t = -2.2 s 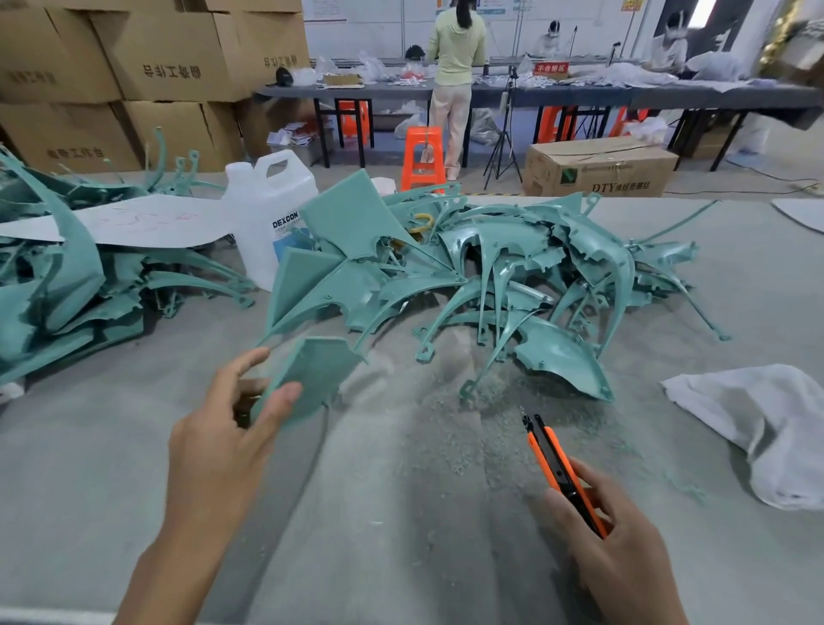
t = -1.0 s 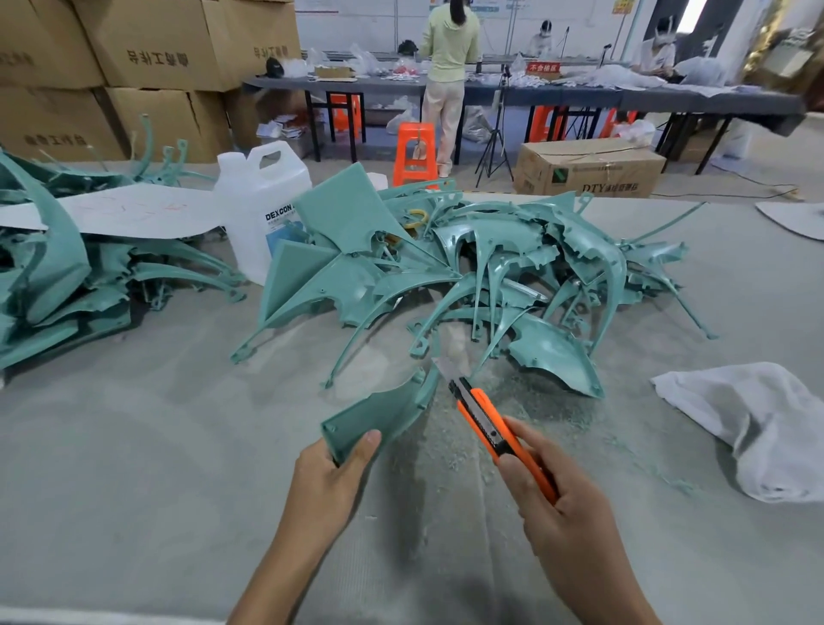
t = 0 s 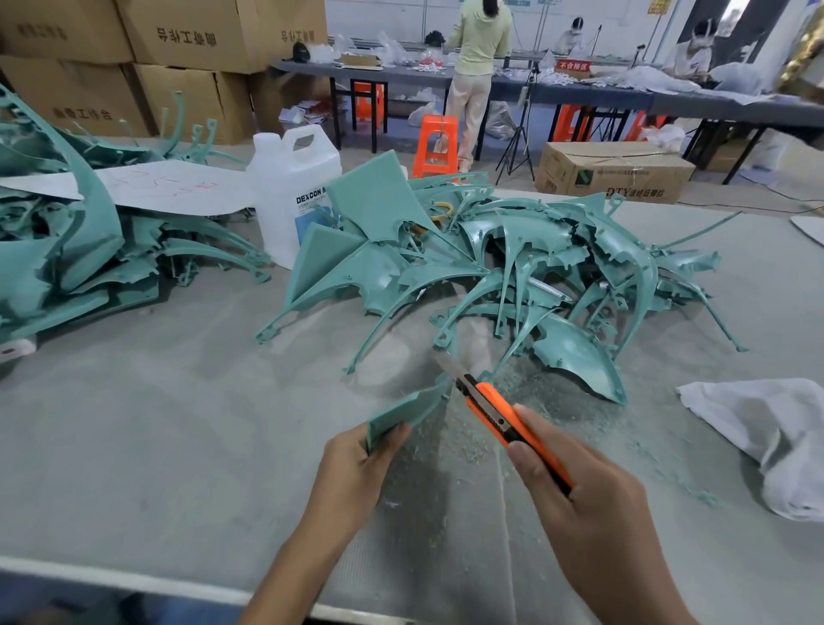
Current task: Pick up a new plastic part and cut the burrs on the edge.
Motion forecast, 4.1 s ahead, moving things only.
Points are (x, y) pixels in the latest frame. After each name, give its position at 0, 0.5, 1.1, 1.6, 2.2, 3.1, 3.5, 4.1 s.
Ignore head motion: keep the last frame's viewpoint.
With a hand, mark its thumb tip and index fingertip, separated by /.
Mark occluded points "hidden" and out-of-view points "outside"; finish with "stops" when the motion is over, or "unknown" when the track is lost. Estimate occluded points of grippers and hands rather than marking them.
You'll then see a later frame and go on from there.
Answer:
teal plastic part with long curved arm: (409, 408) (404, 407) (404, 403) (408, 402) (428, 375) (411, 394) (436, 394) (425, 397)
orange utility knife: (510, 428) (487, 436) (479, 441) (463, 467) (589, 449) (556, 453) (471, 473) (449, 455)
left hand: (402, 423)/(407, 438) (397, 424)/(392, 449) (403, 419)/(374, 462) (403, 421)/(380, 455) (389, 380)/(385, 367) (405, 376)/(398, 363) (423, 400)/(444, 369) (400, 426)/(386, 422)
right hand: (514, 453)/(507, 402) (499, 464)/(497, 409) (479, 475)/(488, 420) (475, 506)/(479, 453) (593, 477)/(605, 450) (552, 482)/(553, 447) (464, 483)/(465, 453) (440, 449)/(432, 450)

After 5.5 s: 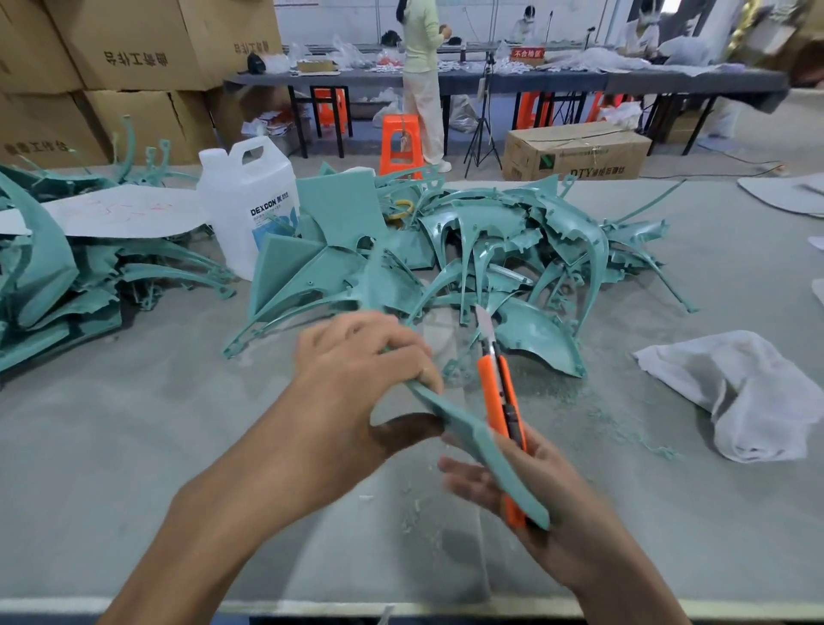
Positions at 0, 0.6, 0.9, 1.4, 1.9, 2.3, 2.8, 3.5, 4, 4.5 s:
teal plastic part with long curved arm: (457, 423) (415, 340) (380, 396) (379, 403) (325, 347) (356, 361) (345, 369) (341, 389) (324, 391) (309, 394)
orange utility knife: (502, 412) (503, 411) (469, 462) (453, 458) (511, 386) (428, 450) (529, 363) (476, 356) (428, 403) (540, 342)
left hand: (451, 424)/(441, 394) (416, 419)/(421, 352) (369, 444)/(377, 366) (349, 464)/(365, 376) (282, 417)/(312, 313) (297, 442)/(329, 342) (274, 470)/(324, 340) (282, 460)/(320, 367) (301, 447)/(323, 357) (318, 435)/(309, 417)
right hand: (478, 440)/(454, 438) (452, 443)/(464, 429) (479, 492)/(480, 492) (457, 480)/(485, 487) (510, 412)/(502, 416) (434, 490)/(448, 472) (526, 366)/(549, 402) (467, 382)/(484, 413) (427, 435)/(429, 442) (535, 351)/(534, 387)

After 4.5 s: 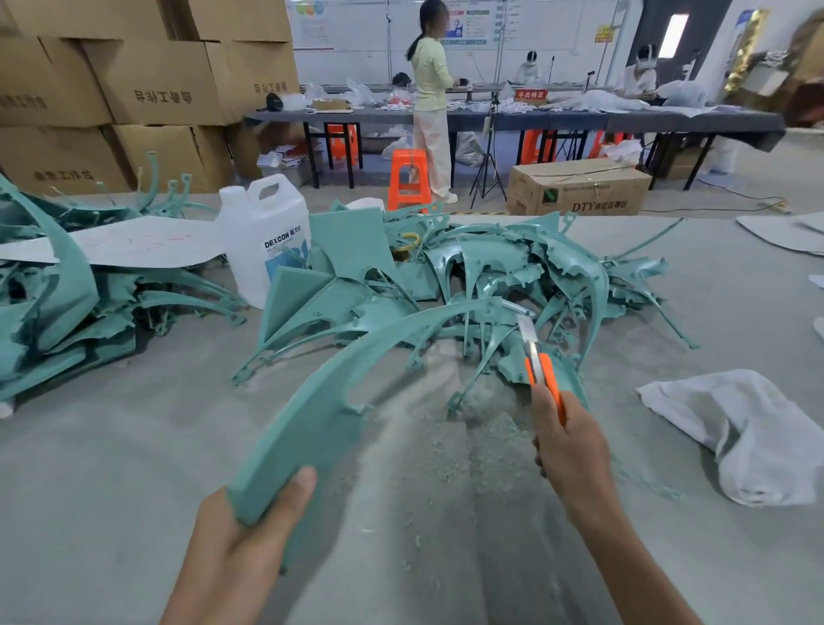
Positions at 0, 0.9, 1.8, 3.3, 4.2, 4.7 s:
teal plastic part with long curved arm: (315, 425) (364, 443) (379, 463) (385, 462) (381, 460) (238, 476)
orange utility knife: (542, 378) (483, 449) (453, 471) (499, 413) (494, 374) (503, 413)
left hand: (323, 467)/(315, 448) (404, 450)/(357, 422) (418, 490)/(374, 472) (418, 490)/(375, 487) (420, 488)/(377, 488) (327, 497)/(312, 441)
right hand: (537, 386)/(536, 422) (475, 462)/(481, 460) (454, 492)/(462, 478) (511, 434)/(515, 411) (496, 372)/(509, 377) (514, 442)/(503, 434)

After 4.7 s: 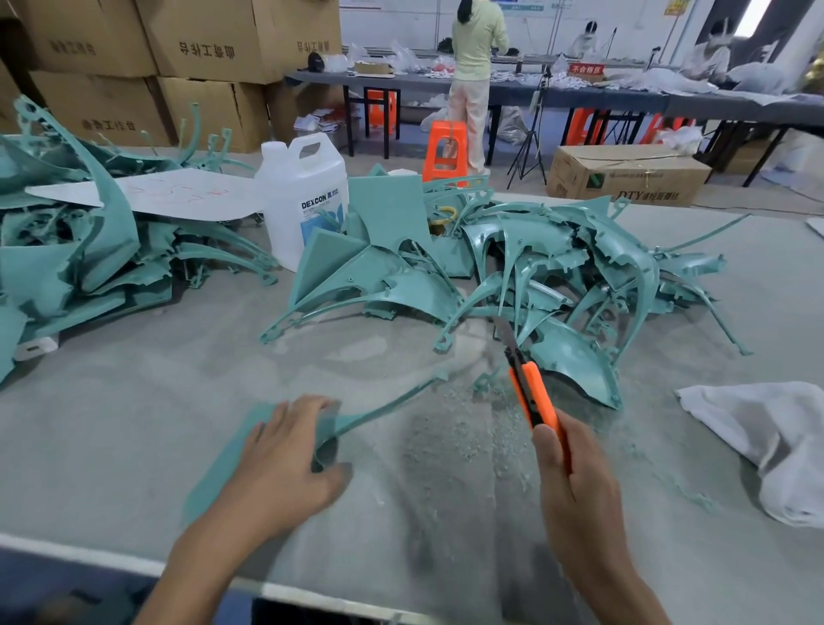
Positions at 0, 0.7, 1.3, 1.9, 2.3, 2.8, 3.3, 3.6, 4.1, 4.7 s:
teal plastic part with long curved arm: (264, 432) (289, 372) (284, 372) (363, 417) (397, 407) (410, 401) (408, 400) (404, 399) (408, 399) (415, 407)
orange utility knife: (536, 399) (489, 435) (494, 430) (572, 414) (595, 413) (481, 445) (488, 438) (510, 445) (499, 459) (518, 443)
left hand: (348, 462)/(337, 406) (414, 395)/(405, 403) (412, 391)/(407, 408) (495, 343)/(498, 344) (429, 429)/(384, 407) (431, 431)/(393, 386) (432, 429)/(394, 384) (430, 428)/(389, 383) (432, 439)/(384, 376) (435, 447)/(391, 381)
right hand: (545, 430)/(533, 421) (487, 449)/(491, 448) (497, 437)/(497, 449) (538, 427)/(568, 419) (560, 426)/(590, 424) (474, 462)/(486, 452) (484, 454)/(495, 447) (504, 458)/(512, 449) (497, 474)/(503, 472) (515, 461)/(521, 460)

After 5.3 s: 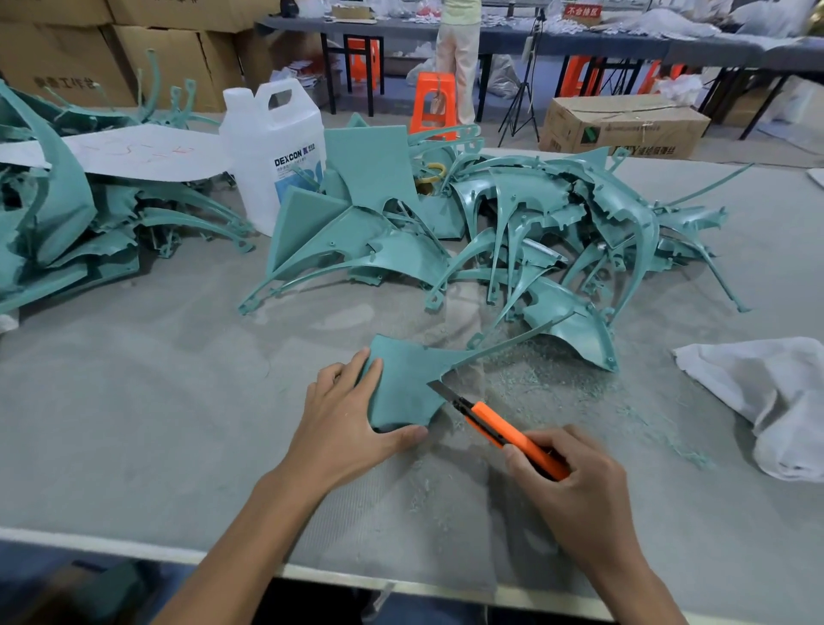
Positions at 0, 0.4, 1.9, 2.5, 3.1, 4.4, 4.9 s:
teal plastic part with long curved arm: (406, 379) (407, 380) (426, 365) (436, 373) (430, 370) (406, 371) (349, 356)
orange utility knife: (510, 437) (514, 441) (529, 430) (540, 427) (535, 436) (597, 409) (577, 418)
left hand: (425, 423)/(375, 351) (421, 420)/(376, 352) (389, 394)/(393, 372) (410, 395)/(411, 377) (428, 373)/(422, 380) (371, 365)/(379, 336) (265, 336)/(281, 313)
right hand: (506, 455)/(515, 453) (508, 453)/(522, 457) (519, 454)/(526, 429) (513, 449)/(506, 435) (514, 464)/(505, 421) (594, 419)/(583, 412) (558, 421)/(572, 417)

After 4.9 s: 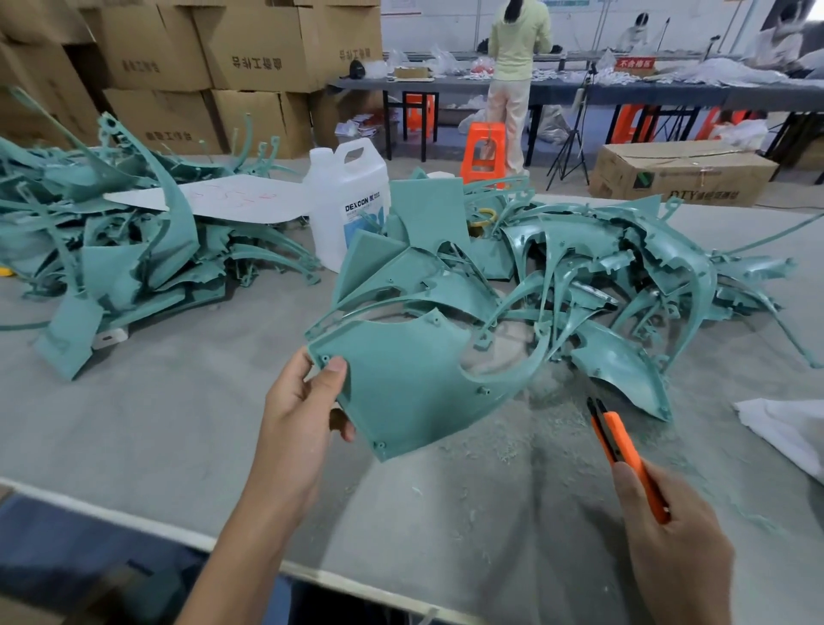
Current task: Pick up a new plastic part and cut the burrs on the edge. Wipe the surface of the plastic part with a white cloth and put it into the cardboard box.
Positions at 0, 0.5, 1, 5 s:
teal plastic part with long curved arm: (409, 381) (407, 373) (504, 380) hidden
orange utility knife: (626, 457) (589, 504) (589, 504) (587, 489)
white cloth: (791, 430) outside (589, 337) (768, 429)
left hand: (340, 359)/(354, 340) (345, 371)/(355, 349) (488, 420)/(491, 370) (432, 350)/(443, 349)
right hand: (606, 464)/(621, 462) outside (629, 327)/(593, 310) (585, 511)/(593, 483)

